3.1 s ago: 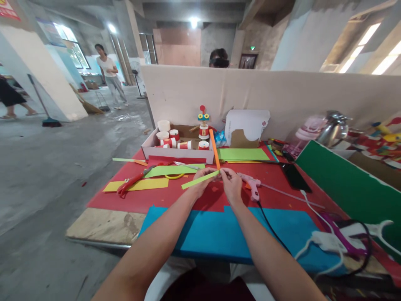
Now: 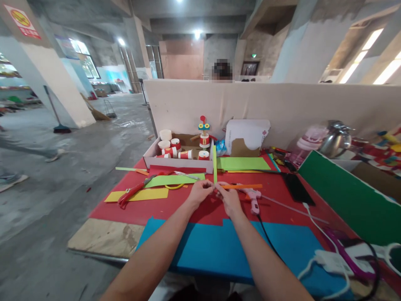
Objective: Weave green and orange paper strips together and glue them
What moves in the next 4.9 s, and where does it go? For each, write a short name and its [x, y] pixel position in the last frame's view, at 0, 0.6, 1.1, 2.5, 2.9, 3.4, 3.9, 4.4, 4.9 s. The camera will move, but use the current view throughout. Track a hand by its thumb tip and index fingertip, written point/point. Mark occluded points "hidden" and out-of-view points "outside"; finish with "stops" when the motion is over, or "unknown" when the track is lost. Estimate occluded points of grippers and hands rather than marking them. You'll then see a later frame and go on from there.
left hand: [217, 188]/[213, 189] [215, 183]/[213, 186] [212, 181]/[209, 185] [215, 184]/[209, 192] [213, 184]/[208, 191] [212, 183]/[207, 190] [213, 184]/[209, 191] stops
right hand: [215, 183]/[216, 185] [214, 184]/[214, 185] [212, 184]/[215, 188] [217, 181]/[218, 190] [234, 174]/[233, 183] [257, 172]/[251, 174] [212, 185]/[212, 185] stops

